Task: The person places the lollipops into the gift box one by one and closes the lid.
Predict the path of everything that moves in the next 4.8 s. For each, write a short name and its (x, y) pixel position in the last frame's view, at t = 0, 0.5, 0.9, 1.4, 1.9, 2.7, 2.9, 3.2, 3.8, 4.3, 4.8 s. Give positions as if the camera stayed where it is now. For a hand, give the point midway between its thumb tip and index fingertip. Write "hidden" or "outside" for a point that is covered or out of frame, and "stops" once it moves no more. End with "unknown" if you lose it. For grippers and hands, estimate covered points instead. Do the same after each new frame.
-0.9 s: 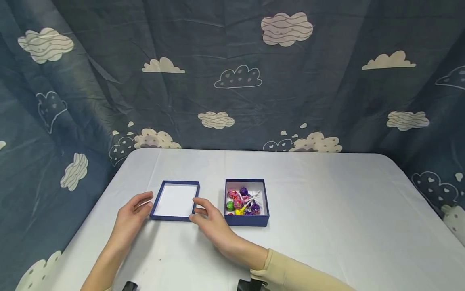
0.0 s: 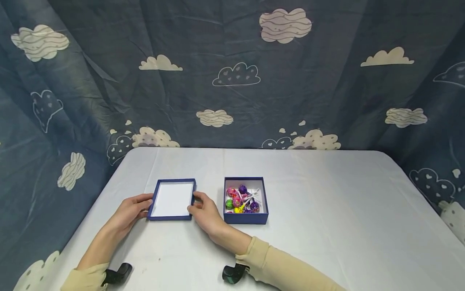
blue gift box lid: (172, 200) (172, 200) (167, 202) (162, 201) (168, 197) (195, 190) (203, 189) (213, 184) (229, 177) (235, 172) (243, 179)
left hand: (162, 198) (160, 198) (155, 197) (149, 197) (153, 193) (179, 189) (187, 187) (198, 181) (211, 175) (220, 174) (227, 174)
right hand: (198, 199) (198, 199) (195, 200) (192, 199) (199, 196) (228, 181) (235, 179) (245, 178) (261, 174) (269, 172) (275, 173)

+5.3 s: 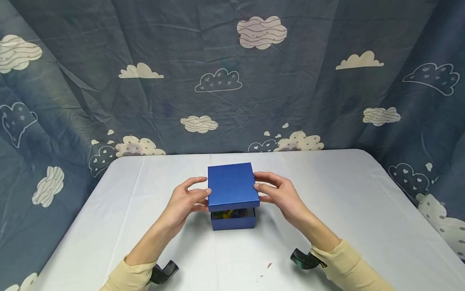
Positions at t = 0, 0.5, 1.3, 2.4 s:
blue gift box lid: (232, 187) (232, 192) (233, 196) (233, 200)
left hand: (217, 185) (219, 191) (220, 196) (220, 199)
right hand: (260, 180) (259, 186) (259, 191) (258, 194)

